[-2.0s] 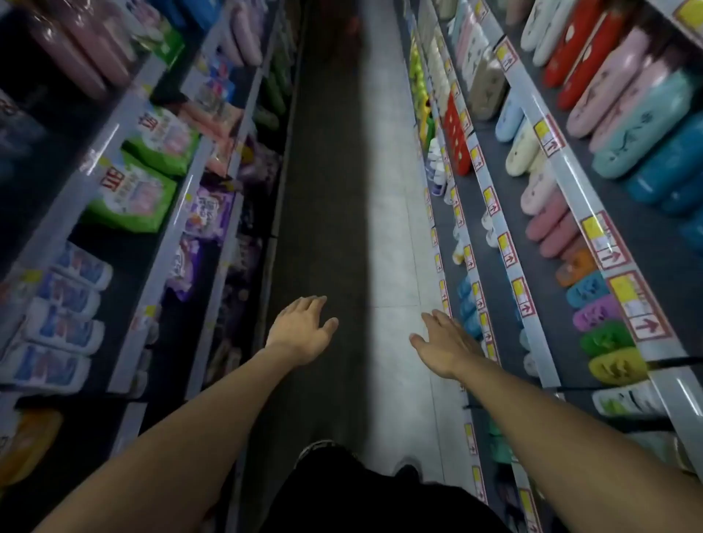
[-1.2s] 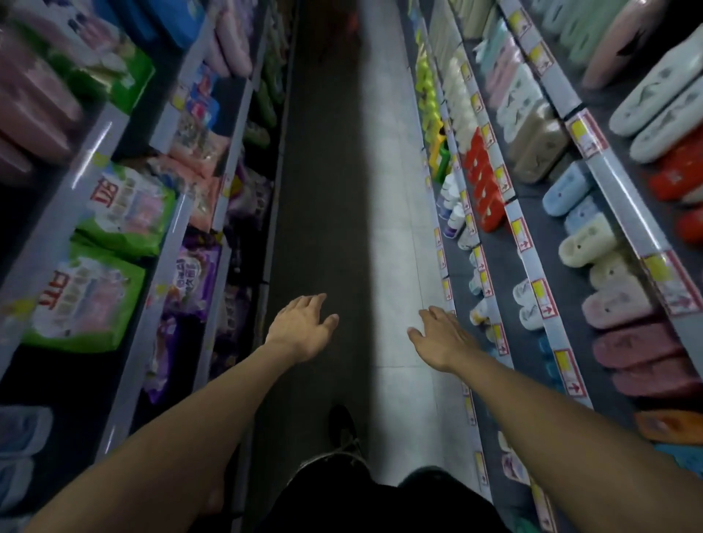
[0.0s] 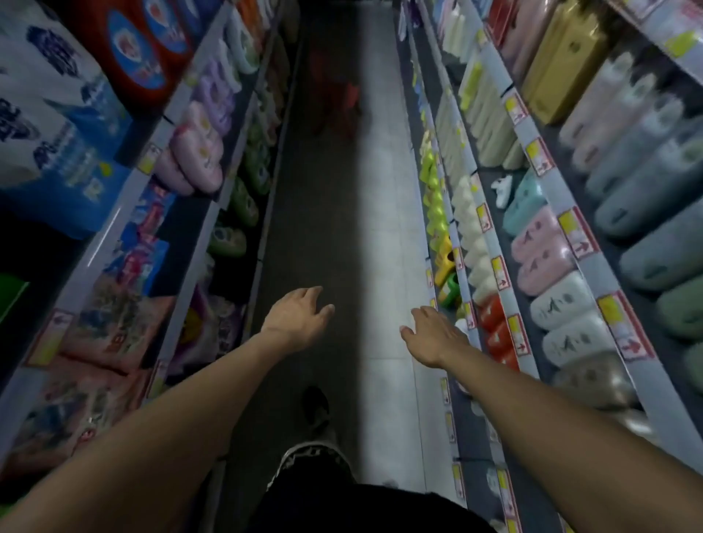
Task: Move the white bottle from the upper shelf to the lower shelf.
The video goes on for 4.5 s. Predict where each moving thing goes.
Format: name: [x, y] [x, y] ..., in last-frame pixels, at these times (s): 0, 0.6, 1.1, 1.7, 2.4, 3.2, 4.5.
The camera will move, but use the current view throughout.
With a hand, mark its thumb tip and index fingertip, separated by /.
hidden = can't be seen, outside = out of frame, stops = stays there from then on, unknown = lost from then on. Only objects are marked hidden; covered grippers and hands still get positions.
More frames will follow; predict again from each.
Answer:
left hand: [330, 304]/[317, 286] [298, 166]/[290, 163] [324, 108]/[315, 110] [333, 52]/[325, 55] [331, 16]/[326, 21] outside outside
right hand: [402, 325]/[415, 311] [358, 177]/[372, 175] [373, 115]/[383, 117] [382, 61]/[390, 66] [372, 21]/[380, 28] outside/[410, 1] outside/[427, 1]

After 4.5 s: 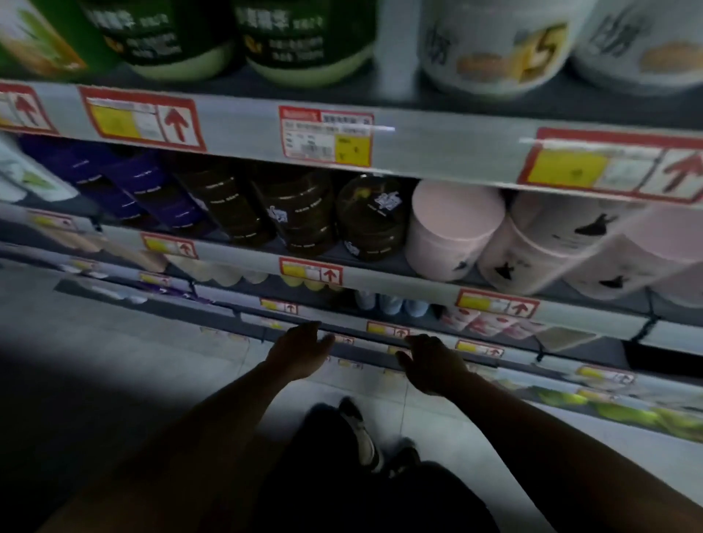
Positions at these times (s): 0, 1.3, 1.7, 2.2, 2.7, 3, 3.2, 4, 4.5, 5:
white pump bottle: [253, 283] [253, 283] [253, 283] [253, 283] [253, 283] [253, 283] [253, 283] [253, 283] [253, 283] [238, 255]
left hand: [329, 335]/[319, 329] [322, 358]/[323, 359] [311, 371]/[310, 363] [308, 368]/[305, 360] [304, 360]/[303, 353] [293, 365]/[290, 359] [280, 357]/[279, 348] [236, 327]/[239, 321] [186, 302]/[181, 294] [190, 272]/[162, 246]
right hand: [399, 350]/[410, 336] [354, 371]/[366, 365] [330, 375]/[345, 366] [317, 373]/[331, 359] [313, 362]/[325, 351] [302, 371]/[313, 354] [289, 368]/[297, 350] [244, 346]/[243, 333] [220, 321]/[217, 305] [222, 282]/[240, 258]

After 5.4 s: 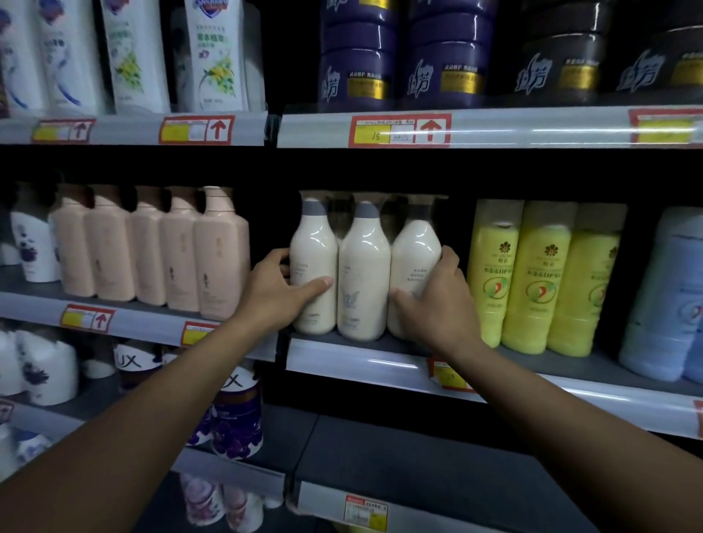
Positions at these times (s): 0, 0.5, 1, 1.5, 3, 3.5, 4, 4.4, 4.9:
white pump bottle: [313, 264] [272, 248] [292, 352] [338, 505] [358, 426] [346, 412] [333, 399] stops
white pump bottle: [415, 264] [428, 261] [396, 343] [400, 496] [399, 425] [384, 412] [369, 400] stops
left hand: [330, 279]/[303, 255] [301, 277]/[253, 238] [325, 382]/[264, 335] outside/[317, 480] [361, 455]/[341, 409] [347, 439]/[327, 411] [334, 420]/[321, 394] [332, 419]/[317, 391] [330, 418]/[315, 392]
right hand: [396, 291]/[439, 252] [403, 299]/[459, 248] [374, 411]/[429, 320] outside/[413, 470] [397, 471]/[425, 429] [378, 456]/[402, 432] [364, 432]/[388, 430] stops

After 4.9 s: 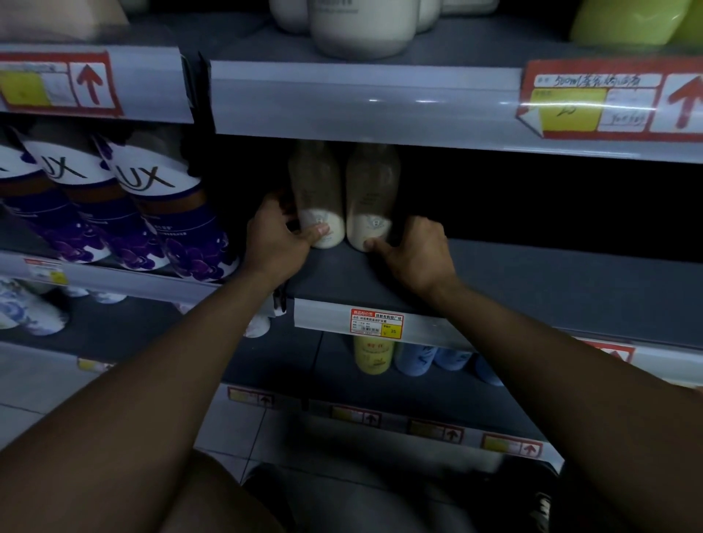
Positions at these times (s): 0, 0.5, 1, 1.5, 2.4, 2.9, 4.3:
white pump bottle: [364, 27] [364, 27] [364, 27] outside outside outside [309, 234]
white pump bottle: [428, 14] [428, 14] [428, 14] [428, 14] outside outside [436, 239]
left hand: [324, 228]/[299, 198] [286, 236]/[278, 213] [331, 228]/[341, 212] outside outside outside [338, 273]/[282, 237]
right hand: [369, 240]/[399, 238] [400, 267]/[412, 233] [483, 287]/[483, 237] [592, 72]/outside outside outside [426, 282]/[465, 231]

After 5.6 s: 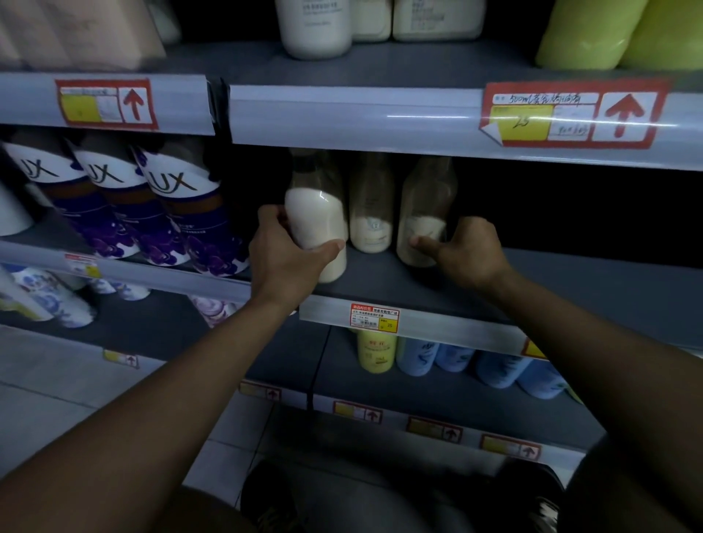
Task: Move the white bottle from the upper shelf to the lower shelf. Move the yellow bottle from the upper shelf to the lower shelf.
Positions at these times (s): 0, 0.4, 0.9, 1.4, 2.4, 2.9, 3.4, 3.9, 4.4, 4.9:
white pump bottle: [316, 218] [316, 217] [316, 218] [315, 219] [316, 220] [316, 220] [322, 234] stops
white pump bottle: [425, 213] [424, 212] [411, 217] [384, 223] [373, 223] [374, 223] [387, 230] stops
white pump bottle: [314, 29] [314, 29] [314, 29] [314, 29] [314, 29] [314, 29] [314, 29] [314, 29] outside outside
yellow bottle with white cap: [590, 33] [590, 33] [590, 33] [590, 33] [590, 33] [590, 33] [590, 33] [590, 33] [590, 33] outside
left hand: [342, 241]/[291, 208] [342, 241]/[291, 209] [343, 241]/[292, 207] [324, 263]/[291, 212] [332, 259]/[291, 212] [328, 269]/[291, 213] [297, 266]/[282, 236] [281, 91]/[271, 46] outside outside
right hand: [412, 236]/[451, 245] [412, 234]/[444, 247] [402, 246]/[440, 250] [370, 261]/[409, 221] [356, 265]/[394, 218] [363, 271]/[395, 219] [419, 288]/[433, 245] [593, 150]/[586, 106] outside outside

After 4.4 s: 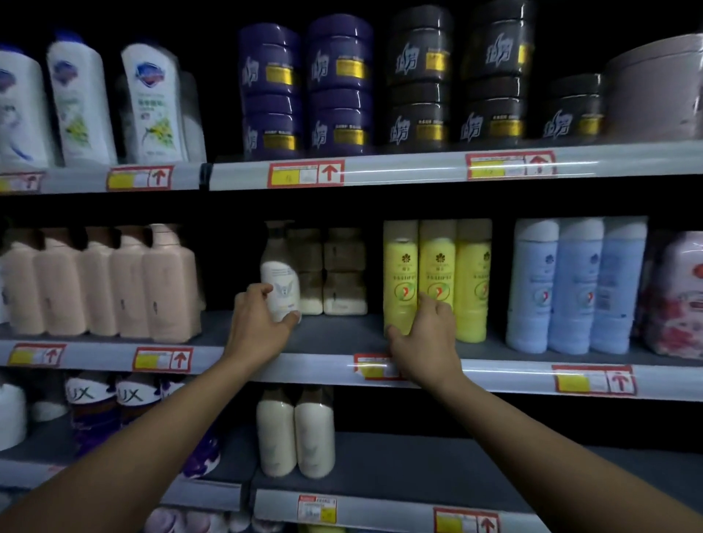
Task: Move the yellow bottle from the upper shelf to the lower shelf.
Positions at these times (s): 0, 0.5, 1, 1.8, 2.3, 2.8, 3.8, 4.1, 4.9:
white pump bottle: [279, 277] [273, 277] [278, 280] [307, 335] [350, 473] [359, 428] [347, 421] stops
yellow bottle with white cap: [401, 275] [392, 276] [391, 277] [418, 341] [423, 489] [402, 433] [415, 415] [416, 410] [405, 404]
left hand: [301, 315]/[269, 289] [298, 287]/[259, 280] [300, 298]/[263, 279] [330, 392]/[282, 340] [374, 525]/[336, 476] [381, 451]/[344, 424] [370, 452]/[336, 436] stops
right hand: [391, 324]/[417, 299] [382, 311]/[414, 299] [376, 310]/[409, 297] [380, 388]/[406, 359] outside/[421, 500] [396, 470]/[405, 438] [406, 441]/[420, 430] [408, 432]/[419, 421] [399, 424]/[412, 420]

